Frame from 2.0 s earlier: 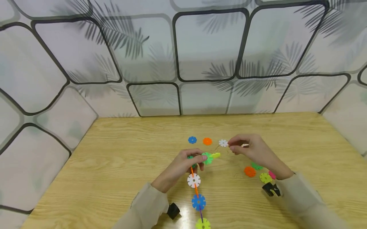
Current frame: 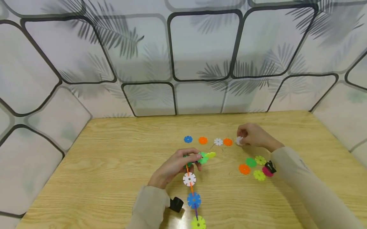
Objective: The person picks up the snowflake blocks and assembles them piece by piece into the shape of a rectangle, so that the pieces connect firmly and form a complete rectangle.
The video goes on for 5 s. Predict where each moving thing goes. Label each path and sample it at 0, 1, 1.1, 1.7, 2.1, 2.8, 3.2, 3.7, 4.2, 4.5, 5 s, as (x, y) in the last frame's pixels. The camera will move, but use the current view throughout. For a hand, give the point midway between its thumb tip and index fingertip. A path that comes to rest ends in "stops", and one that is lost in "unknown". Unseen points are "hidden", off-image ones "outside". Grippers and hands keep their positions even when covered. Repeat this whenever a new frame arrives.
multicolored snowflake block chain: (189, 179) (191, 173) (191, 173) (193, 172) (193, 172) (192, 172) (194, 172) (195, 174) (195, 173) (196, 173) (204, 181)
white snowflake block: (239, 141) (229, 146) (228, 146) (225, 148) (224, 149) (224, 148) (223, 148) (223, 149) (222, 150) (221, 146) (216, 146)
left hand: (202, 158) (207, 149) (207, 149) (208, 148) (208, 148) (207, 147) (208, 147) (209, 150) (209, 150) (208, 146) (209, 149)
right hand: (238, 140) (227, 144) (227, 145) (224, 146) (222, 146) (222, 145) (221, 145) (222, 146) (220, 148) (221, 143) (216, 142)

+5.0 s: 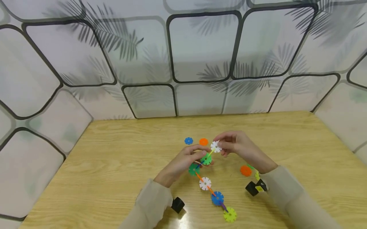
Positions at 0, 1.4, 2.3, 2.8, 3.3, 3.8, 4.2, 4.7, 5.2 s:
multicolored snowflake block chain: (205, 183) (212, 189) (212, 190) (212, 192) (214, 191) (215, 193) (217, 193) (214, 193) (217, 194)
white snowflake block: (216, 147) (199, 152) (200, 153) (200, 155) stops
orange snowflake block: (227, 143) (227, 143) (228, 143) (230, 144) (228, 142) (223, 147) (218, 150) (213, 154) (210, 155)
left hand: (209, 151) (200, 160) (201, 162) (201, 160) stops
right hand: (216, 143) (228, 137) (227, 142) (230, 143) (227, 140) (223, 146) (219, 149) (216, 156) (213, 158)

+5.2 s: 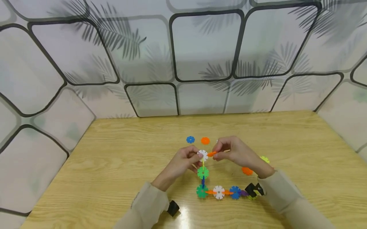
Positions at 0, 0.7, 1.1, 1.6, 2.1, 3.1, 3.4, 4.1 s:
green snowflake block: (254, 163) (254, 163) (254, 163) (254, 163) (254, 163) (254, 163) (254, 162) (248, 155)
right hand: (214, 157) (213, 159) (211, 160) (228, 148) (242, 155) (253, 165) (253, 163) (245, 152)

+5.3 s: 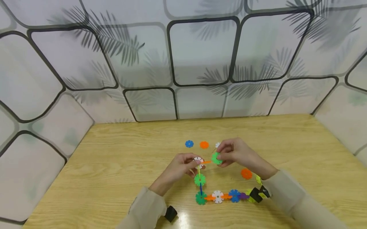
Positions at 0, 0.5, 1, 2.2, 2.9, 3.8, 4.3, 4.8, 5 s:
right hand: (216, 155) (214, 155) (213, 153) (212, 157) (220, 153) (228, 145) (222, 143) (219, 145) (220, 148)

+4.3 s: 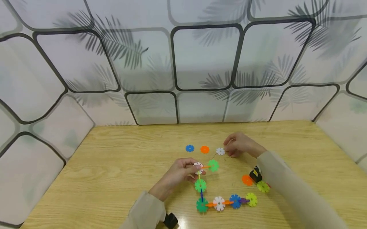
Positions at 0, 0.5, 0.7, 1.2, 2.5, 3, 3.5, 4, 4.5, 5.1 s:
white snowflake block: (220, 151) (219, 151) (220, 153) (220, 154) (223, 156) (222, 161) (226, 162) (222, 162) (219, 162) (217, 161)
right hand: (223, 147) (219, 150) (220, 153) (219, 154) (224, 154) (223, 159) (225, 159) (222, 163) (222, 163) (219, 163)

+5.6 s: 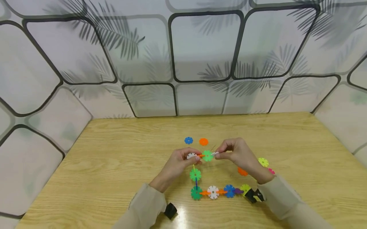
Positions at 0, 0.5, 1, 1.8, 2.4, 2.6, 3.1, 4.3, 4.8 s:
multicolored snowflake block chain: (213, 192) (218, 195) (216, 196) (208, 199) (207, 198) (207, 198) (208, 200) (202, 192) (203, 191)
white snowflake block: (192, 156) (194, 160) (192, 161) (186, 166) (182, 168) (183, 169) (184, 169) hidden hidden
green snowflake block: (208, 156) (209, 157) (208, 158) (200, 164) (197, 163) (198, 163) (198, 164) (195, 155) (197, 154)
white snowflake block: (215, 153) (216, 153) (214, 154) (208, 161) (204, 159) (206, 160) (206, 161) (203, 154) (204, 154)
orange snowflake block: (204, 142) (204, 142) (204, 142) (204, 142) (204, 142) (204, 142) (203, 141) (212, 142) (215, 146)
left hand: (200, 156) (204, 158) (205, 157) (198, 161) (194, 162) (195, 163) (196, 164) (199, 156) (201, 155)
right hand: (216, 156) (216, 154) (215, 155) (217, 139) (211, 137) (208, 138) (203, 140) (212, 139) (215, 143)

